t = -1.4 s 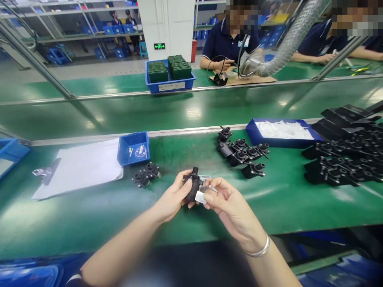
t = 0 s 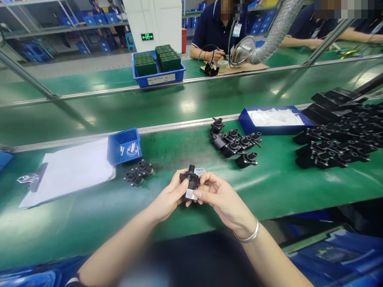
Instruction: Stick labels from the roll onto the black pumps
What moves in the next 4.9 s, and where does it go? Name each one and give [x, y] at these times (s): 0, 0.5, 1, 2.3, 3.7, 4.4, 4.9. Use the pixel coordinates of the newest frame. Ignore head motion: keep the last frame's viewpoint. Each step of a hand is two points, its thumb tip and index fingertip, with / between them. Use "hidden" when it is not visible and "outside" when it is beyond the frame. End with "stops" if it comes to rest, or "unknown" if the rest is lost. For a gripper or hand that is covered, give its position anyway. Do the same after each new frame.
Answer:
curled sheet of silver labels: [200, 173] [200, 173] [200, 173] [203, 182] [197, 190] [197, 190] [201, 192]
black pump: [190, 183] [184, 179] [182, 178] [122, 184] stops
small silver label: [191, 195] [182, 190] [183, 187] hidden hidden hidden hidden
left hand: [189, 180]/[193, 173] [195, 189]/[189, 173] [184, 177]/[188, 176] [200, 182]/[201, 176] [195, 178]/[192, 179] [193, 179]/[191, 182] [194, 181]/[194, 184]
right hand: [196, 193]/[204, 186] [212, 179]/[216, 179] [196, 188]/[204, 175] [204, 185]/[205, 173] [203, 178]/[205, 180] [204, 177]/[204, 181] [217, 176]/[222, 166]

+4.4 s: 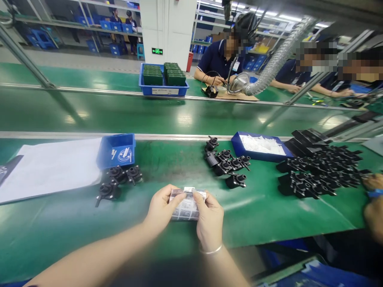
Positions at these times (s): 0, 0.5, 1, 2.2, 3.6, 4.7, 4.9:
black pump: [236, 182] [236, 182] [236, 182] [236, 182] [177, 188] stops
small silver label: hidden hidden hidden [239, 220] [198, 206] [177, 202] [177, 202]
small silver label: hidden hidden hidden [261, 282] [226, 255] [201, 242] [201, 241]
left hand: [184, 194]/[182, 197] [184, 197]/[184, 200] [184, 195]/[182, 199] [200, 189]/[204, 173] [180, 185]/[180, 176] [173, 187]/[178, 180] [173, 188]/[178, 180]
right hand: [195, 193]/[194, 197] [208, 194]/[214, 185] [203, 200]/[205, 189] [242, 218]/[241, 222] [201, 202]/[204, 212] [181, 196]/[187, 207] [182, 195]/[187, 207]

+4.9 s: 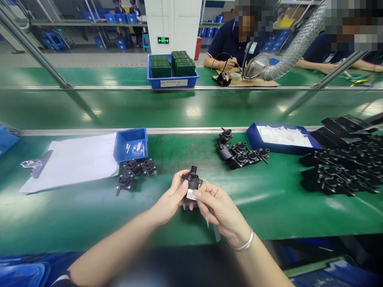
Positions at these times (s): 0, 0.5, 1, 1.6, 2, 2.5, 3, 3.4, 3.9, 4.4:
black pump: [192, 183] [191, 182] [179, 178] [152, 189] [149, 167] hidden hidden hidden hidden hidden
black pump: [225, 152] [225, 152] [225, 152] [225, 152] [225, 152] [227, 154] [210, 155] [206, 174] [194, 189] [194, 188]
small silver label: [191, 195] [192, 195] [177, 187] hidden hidden hidden hidden hidden hidden hidden
small silver label: hidden hidden hidden hidden hidden hidden [243, 208] [245, 209] [220, 205] [198, 199]
small silver label: [217, 234] [217, 233] [213, 215] [253, 233] [269, 240] [275, 246] [262, 240] [265, 243] [246, 243] [223, 231]
left hand: [187, 181]/[192, 173] [189, 183]/[191, 173] [193, 190]/[183, 176] [159, 194]/[154, 181] [154, 185]/[157, 165] [230, 165]/[233, 149] [211, 161]/[210, 150] [210, 181]/[214, 166] [201, 187]/[200, 181] [190, 181]/[195, 176]
right hand: [196, 189]/[202, 200] [196, 188]/[203, 201] [209, 185]/[207, 183] [235, 190]/[231, 185] [250, 194]/[245, 189] [259, 200]/[253, 196] [247, 197]/[242, 192] [250, 200]/[244, 193] [224, 201]/[222, 195] [202, 196]/[210, 196]

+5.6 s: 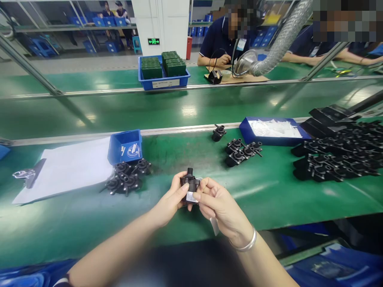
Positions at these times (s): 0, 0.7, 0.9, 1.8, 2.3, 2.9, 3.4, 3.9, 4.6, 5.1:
black pump: [190, 186] [191, 186] [190, 186] [174, 177] [155, 187] hidden hidden hidden hidden hidden
black pump: [233, 159] [233, 159] [233, 159] [233, 159] [233, 159] [233, 159] [216, 162] [194, 171] [193, 185] [192, 184]
small silver label: [191, 197] [192, 197] [192, 198] [174, 188] hidden hidden hidden hidden hidden hidden
small silver label: [215, 226] [215, 226] [214, 226] hidden hidden [249, 194] [254, 200] [236, 197] [199, 194] [197, 195]
left hand: [188, 182]/[190, 175] [188, 184]/[190, 175] [190, 185]/[190, 175] [181, 176]/[178, 174] [159, 191]/[161, 179] [234, 174]/[238, 158] [226, 170]/[228, 160] [207, 176]/[205, 164] [192, 181]/[193, 170] [189, 181]/[192, 171]
right hand: [194, 192]/[205, 191] [195, 193]/[207, 193] [195, 193]/[206, 193] [210, 187]/[212, 191] [240, 184]/[242, 185] [262, 192]/[265, 185] [264, 202]/[265, 194] [243, 196]/[246, 189] [206, 191]/[212, 189] [203, 191]/[209, 190]

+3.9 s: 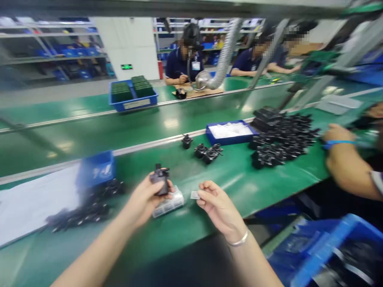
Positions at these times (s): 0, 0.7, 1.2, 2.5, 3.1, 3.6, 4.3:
black pump: [160, 180] [162, 193] [161, 193] [160, 194] [152, 192] [154, 191] [106, 229]
small silver label: [195, 195] [161, 200] [159, 201] [161, 203] [147, 200] [150, 200] hidden
left hand: [165, 181]/[166, 171] [155, 190]/[159, 179] [152, 190]/[158, 181] [159, 196]/[159, 182] [161, 196]/[154, 187] [148, 189]/[155, 186] [102, 231]/[94, 223]
right hand: [199, 192]/[203, 186] [166, 196]/[173, 193] [163, 196]/[171, 194] [163, 196]/[171, 196] [177, 191]/[182, 193] [162, 197]/[167, 187] [121, 213]/[102, 187]

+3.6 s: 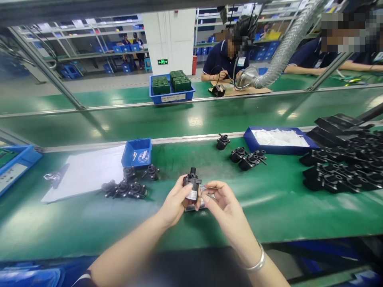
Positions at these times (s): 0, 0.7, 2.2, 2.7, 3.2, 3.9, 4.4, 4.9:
black pump: [192, 186] [142, 209] hidden hidden hidden hidden hidden hidden
left hand: [192, 183]/[196, 182] [143, 208]/[139, 200] unknown
right hand: [207, 195]/[209, 187] [159, 198]/[146, 170] unknown

